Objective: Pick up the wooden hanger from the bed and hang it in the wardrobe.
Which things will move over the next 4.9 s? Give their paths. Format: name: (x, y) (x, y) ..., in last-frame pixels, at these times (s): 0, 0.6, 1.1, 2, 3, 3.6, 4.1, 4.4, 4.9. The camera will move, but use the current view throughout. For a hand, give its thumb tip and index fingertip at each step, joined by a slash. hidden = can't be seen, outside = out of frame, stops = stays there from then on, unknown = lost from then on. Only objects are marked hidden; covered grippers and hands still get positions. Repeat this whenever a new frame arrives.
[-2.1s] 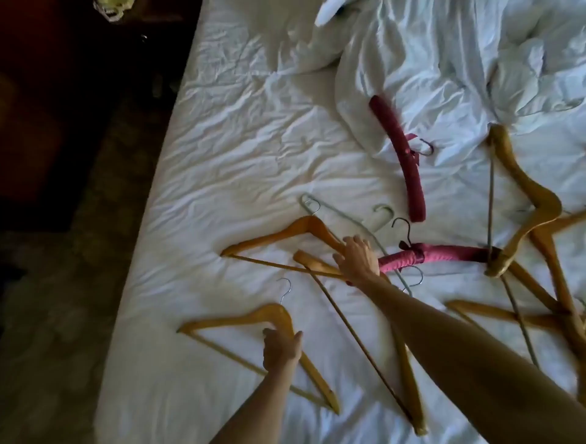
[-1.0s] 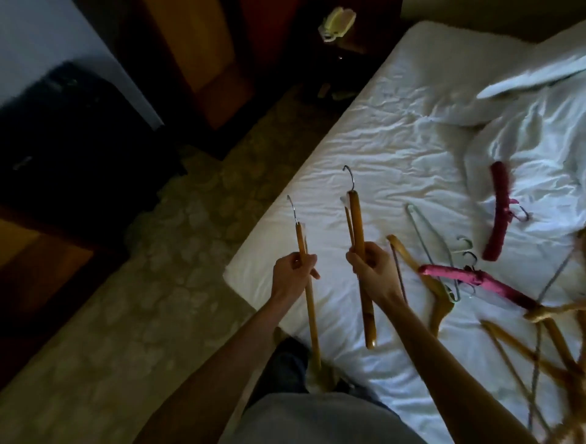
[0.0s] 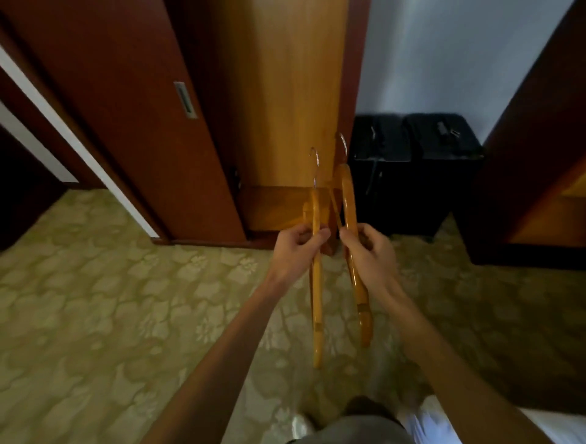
light wooden hanger: (316, 224) (292, 74) outside outside outside hidden hidden hidden hidden
brown wooden hanger: (349, 206) (310, 58) outside outside outside hidden hidden hidden hidden
left hand: (325, 232)/(329, 234) (297, 80)/(303, 83) outside outside outside (331, 92)/(332, 91) (311, 186)/(309, 186) (298, 221)/(294, 219) (299, 283)/(294, 279)
right hand: (343, 229)/(339, 232) (305, 74)/(301, 80) outside outside outside (328, 82)/(328, 83) (315, 191)/(310, 194) (265, 245)/(260, 243) (228, 312)/(227, 306)

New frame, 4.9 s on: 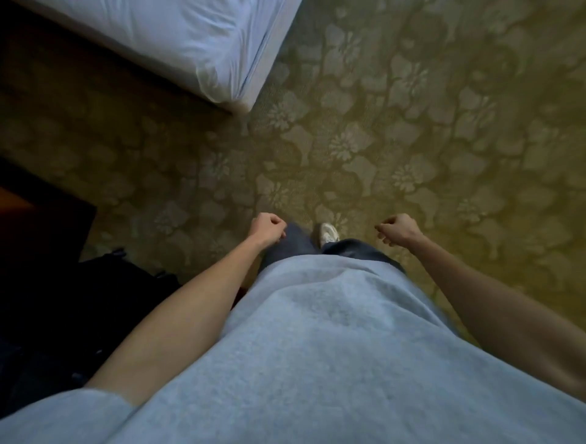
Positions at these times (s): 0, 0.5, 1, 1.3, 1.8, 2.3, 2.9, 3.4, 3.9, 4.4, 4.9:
left hand: (281, 225)/(285, 232) (267, 128)/(272, 131) outside outside outside outside outside outside outside outside outside
right hand: (381, 228)/(381, 237) (346, 32)/(343, 45) outside outside outside outside outside outside outside outside outside

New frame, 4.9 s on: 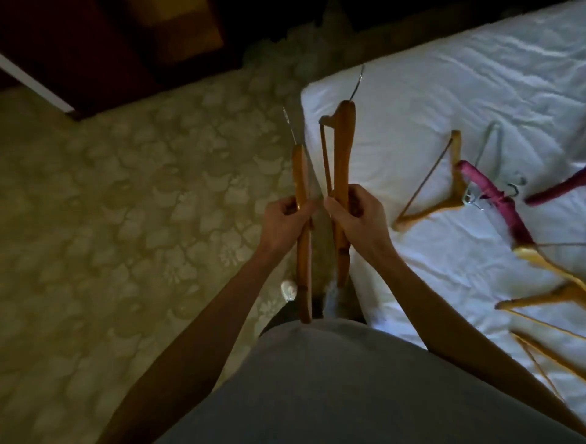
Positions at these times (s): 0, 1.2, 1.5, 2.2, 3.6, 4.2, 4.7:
notched wooden hanger: (301, 183) outside outside outside outside outside outside
reddish wooden hanger: (342, 151) outside outside outside outside outside outside
left hand: (312, 199)/(314, 212) outside outside outside outside outside outside
right hand: (327, 197)/(333, 198) outside outside outside outside outside outside

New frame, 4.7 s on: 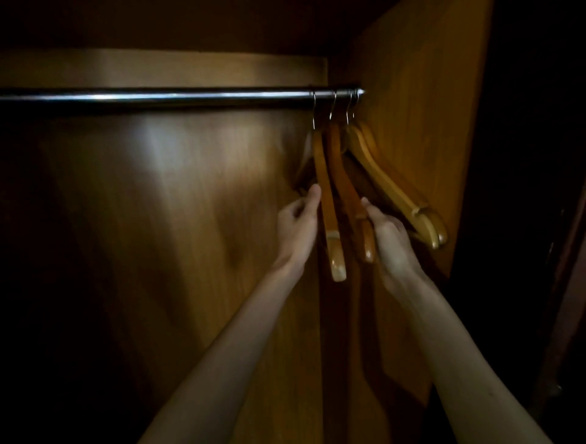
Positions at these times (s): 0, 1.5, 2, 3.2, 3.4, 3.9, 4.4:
left hand: (316, 190)/(329, 208) outside unknown

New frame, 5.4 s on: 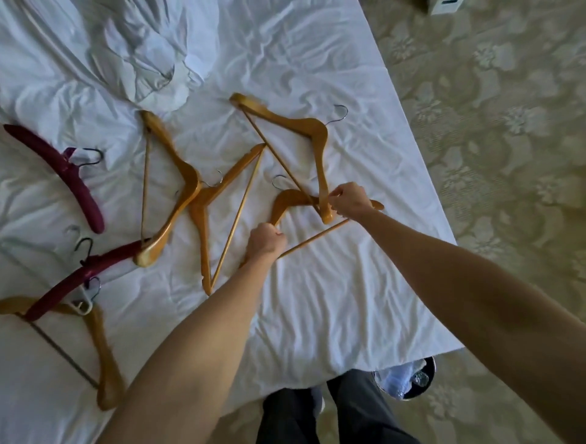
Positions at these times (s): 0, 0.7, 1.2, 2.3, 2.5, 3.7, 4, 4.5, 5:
slim reddish wooden hanger: (287, 200) (282, 215) (244, 307) outside outside outside outside hidden hidden
wide-shouldered wooden hanger: (314, 131) (323, 137) (317, 244) outside outside outside outside hidden hidden
left hand: (280, 233)/(278, 233) (285, 232)/(279, 238) (264, 322)/(253, 350) outside outside outside outside unknown
right hand: (330, 200)/(330, 201) (328, 187)/(328, 187) (325, 305)/(322, 298) outside outside outside outside unknown

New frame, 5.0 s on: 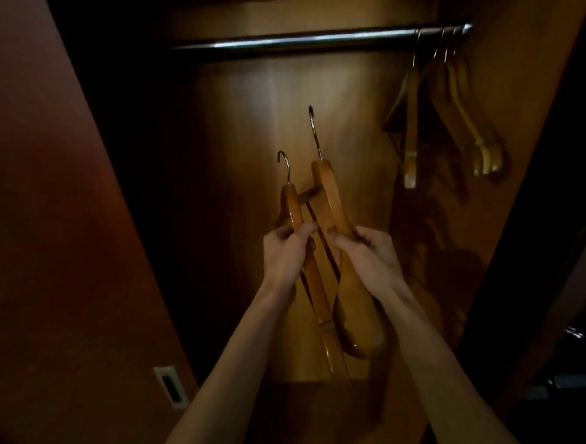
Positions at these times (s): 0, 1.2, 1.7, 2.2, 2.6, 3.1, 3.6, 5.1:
slim reddish wooden hanger: (296, 220) (376, 87) (394, 87) (395, 89) (393, 97) hidden hidden hidden
wide-shouldered wooden hanger: (333, 201) (402, 90) (415, 98) (418, 99) (416, 112) hidden hidden hidden
left hand: (316, 224)/(319, 236) (389, 81)/(386, 94) (405, 85)/(402, 99) (404, 84)/(398, 98) (371, 191)/(376, 198) (377, 430)/(376, 433) outside unknown
right hand: (331, 230)/(328, 241) (397, 106)/(390, 112) (408, 118)/(403, 121) (419, 107)/(410, 113) (422, 183)/(406, 189) (385, 426)/(385, 434) outside unknown

